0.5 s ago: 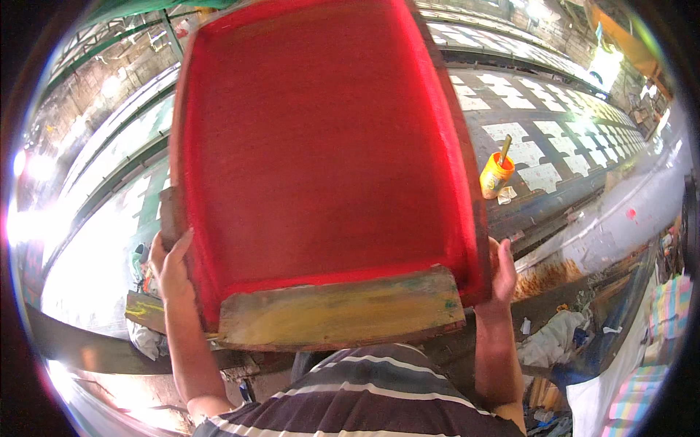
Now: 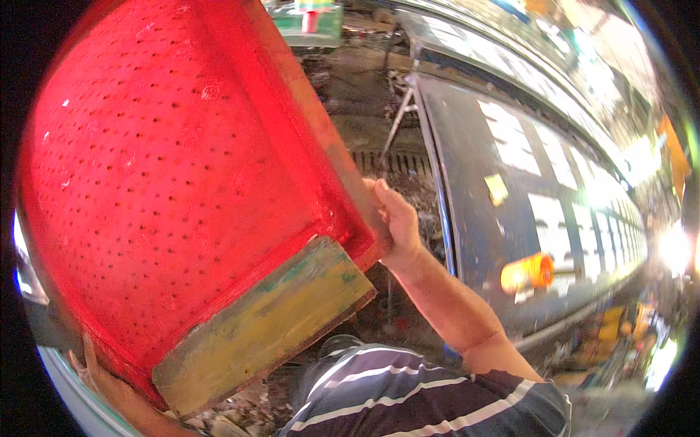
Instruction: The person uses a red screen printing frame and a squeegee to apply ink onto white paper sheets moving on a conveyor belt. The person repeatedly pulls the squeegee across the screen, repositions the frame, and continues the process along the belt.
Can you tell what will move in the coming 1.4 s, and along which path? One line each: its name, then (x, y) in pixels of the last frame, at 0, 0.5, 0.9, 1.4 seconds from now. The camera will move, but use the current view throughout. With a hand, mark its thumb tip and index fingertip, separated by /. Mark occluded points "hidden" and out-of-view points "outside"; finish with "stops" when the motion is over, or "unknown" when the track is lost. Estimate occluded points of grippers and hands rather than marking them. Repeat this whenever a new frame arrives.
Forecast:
red screen printing frame: (186, 186) (204, 129) (269, 45) (294, 36)
wooden squeegee: (266, 324) (306, 234) (349, 120) (355, 91)
left hand: (87, 336)/(81, 329) (116, 305)/(95, 306) (212, 128)/(188, 130) (259, 85)/(244, 92)
right hand: (380, 177)/(337, 180) (358, 124)/(333, 132) (398, 65)/(388, 66) (419, 39)/(404, 43)

